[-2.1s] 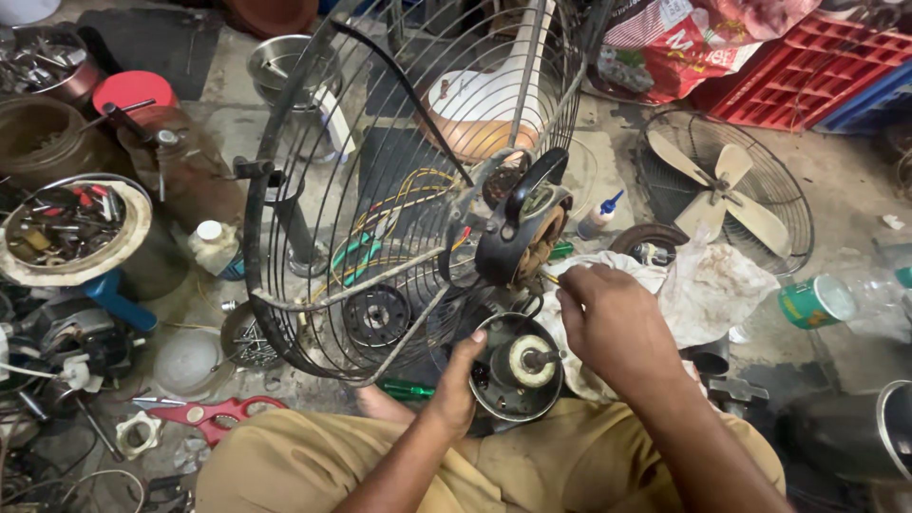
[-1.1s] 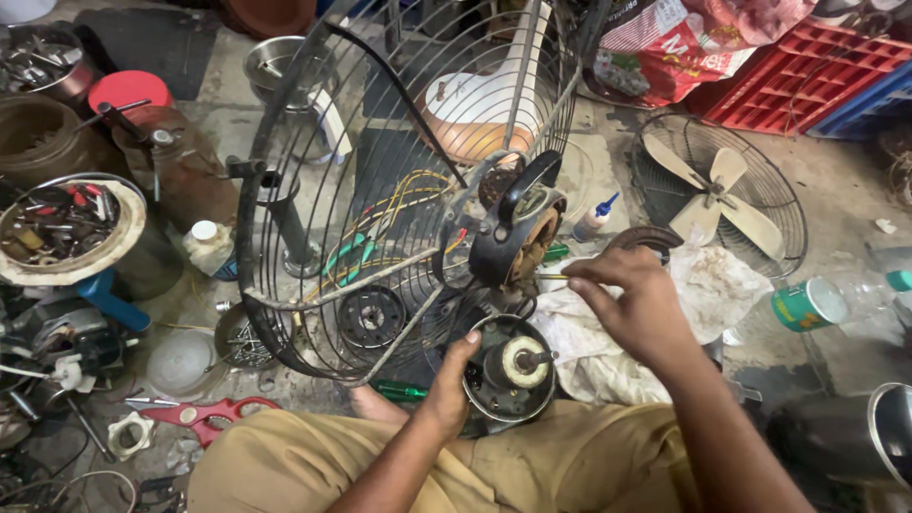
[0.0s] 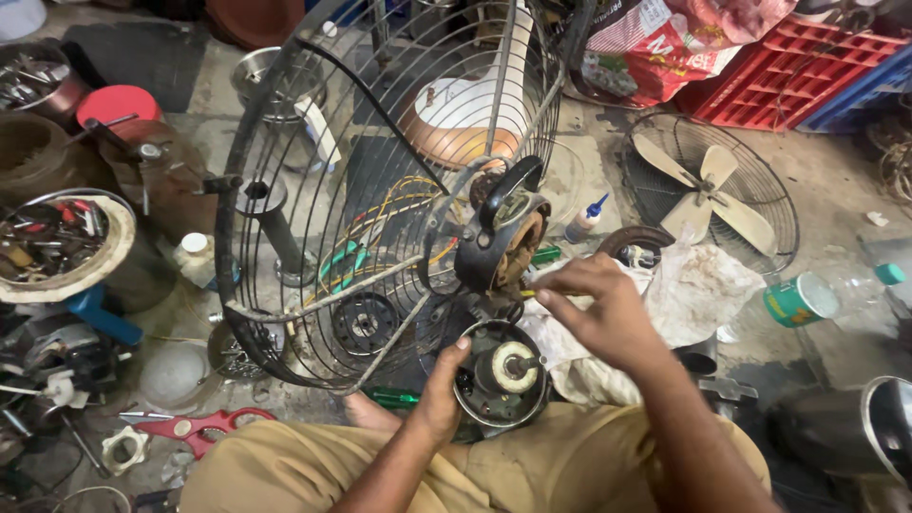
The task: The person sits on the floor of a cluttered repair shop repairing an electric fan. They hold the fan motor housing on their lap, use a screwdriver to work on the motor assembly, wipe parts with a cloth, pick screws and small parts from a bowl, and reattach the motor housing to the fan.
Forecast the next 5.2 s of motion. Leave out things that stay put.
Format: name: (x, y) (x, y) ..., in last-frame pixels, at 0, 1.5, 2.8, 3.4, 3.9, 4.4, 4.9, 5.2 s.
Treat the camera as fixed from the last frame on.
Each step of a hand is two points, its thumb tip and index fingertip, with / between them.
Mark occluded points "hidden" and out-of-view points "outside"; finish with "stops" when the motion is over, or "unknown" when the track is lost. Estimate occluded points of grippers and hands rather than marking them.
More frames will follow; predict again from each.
black motor housing with rotor: (500, 373) (488, 372) (500, 366) (548, 363) (559, 339) (551, 341) (544, 357) (537, 352)
small yellow screwdriver: (536, 294) (597, 239) (599, 308) hidden hidden hidden hidden hidden
left hand: (461, 340)/(501, 343) (449, 342)/(483, 342) (457, 341)/(496, 343) (489, 355)/(526, 335) (554, 371)/(521, 317) (548, 396)/(503, 306) (575, 418)/(513, 314) (561, 397)/(516, 318)
right hand: (541, 295)/(539, 286) (589, 247)/(580, 228) (600, 315)/(588, 304) (528, 417)/(578, 342) (535, 377)/(577, 315) (550, 381)/(553, 324) (543, 395)/(562, 332) (569, 395)/(571, 342)

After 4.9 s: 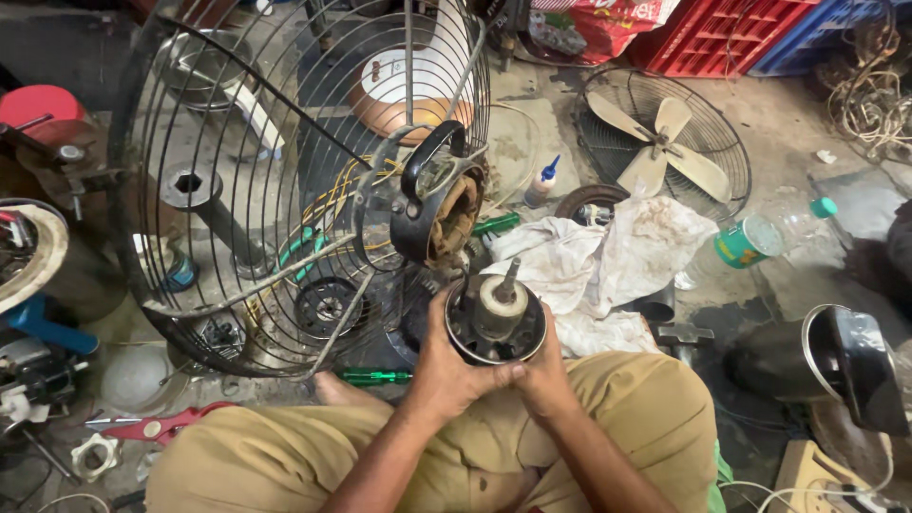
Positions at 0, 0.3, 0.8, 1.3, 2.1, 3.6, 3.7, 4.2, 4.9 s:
black motor housing with rotor: (496, 319) (489, 315) (488, 318) (492, 315) (490, 316) (512, 256) (511, 255) (509, 241) (506, 222)
small yellow screwdriver: hidden hidden hidden (596, 251) (573, 246) hidden hidden hidden hidden
left hand: (522, 372)/(462, 281) (508, 354)/(466, 285) (511, 368)/(460, 281) (520, 362)/(457, 278) (512, 360)/(461, 280) (520, 339)/(471, 276) (521, 340)/(471, 276) (515, 332)/(468, 272) (491, 298)/(486, 289)
right hand: (497, 355)/(515, 294) (522, 352)/(525, 302) (513, 280)/(519, 267) (547, 262)/(543, 250) (528, 267)/(525, 245) (517, 291)/(530, 221) (520, 289)/(532, 215) (525, 274)/(526, 197) (518, 247)/(518, 187)

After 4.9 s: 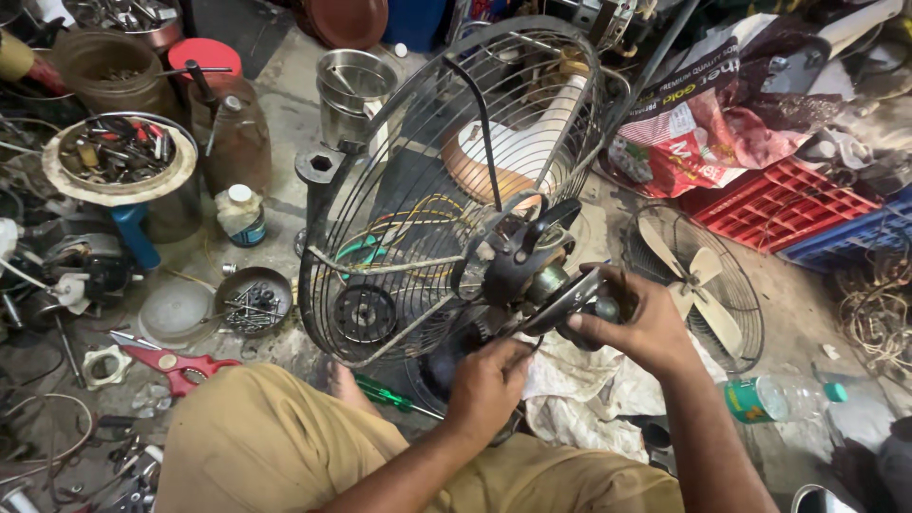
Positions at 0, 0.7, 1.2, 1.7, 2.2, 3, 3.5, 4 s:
left hand: (530, 362)/(528, 353) (495, 339)/(495, 299) (509, 322)/(478, 261) (508, 324)/(481, 267) (513, 326)/(478, 261) (547, 330)/(490, 261) stops
right hand: (576, 325)/(586, 276) (579, 319)/(593, 277) (575, 317)/(587, 275) (574, 310)/(583, 270) (574, 294)/(578, 261) (558, 321)/(578, 292) (558, 316)/(573, 288) (552, 318)/(571, 286)

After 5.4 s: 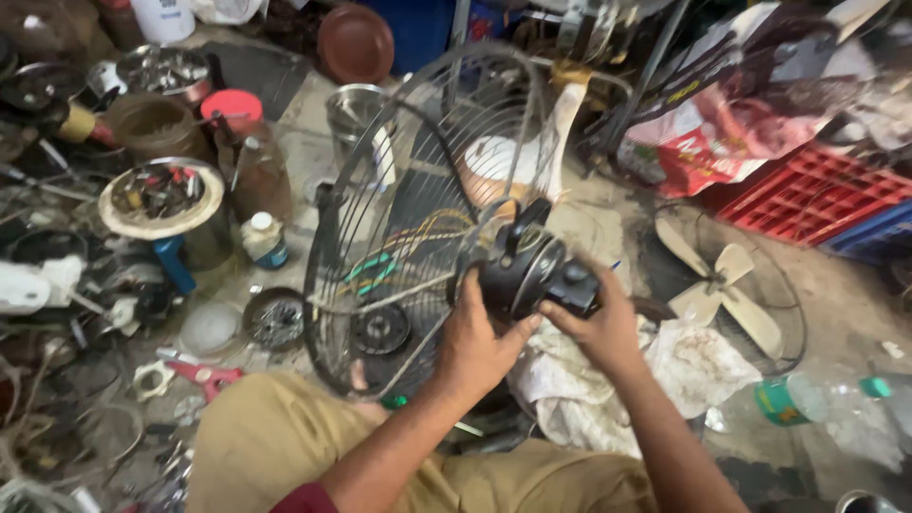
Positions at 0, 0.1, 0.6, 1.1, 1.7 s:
small yellow screwdriver: hidden hidden (559, 426) (584, 428) (630, 386)
round black motor end cover: (380, 328) (380, 328) (380, 328) (370, 312) (398, 336)
left hand: (537, 326)/(476, 263) (523, 364)/(474, 291) (323, 291)/(321, 284) (344, 299)/(342, 285) (300, 320)/(318, 300)
right hand: (546, 312)/(585, 253) (571, 321)/(609, 265) (565, 407)/(564, 396) (596, 404)/(589, 392) (589, 378)/(626, 360)

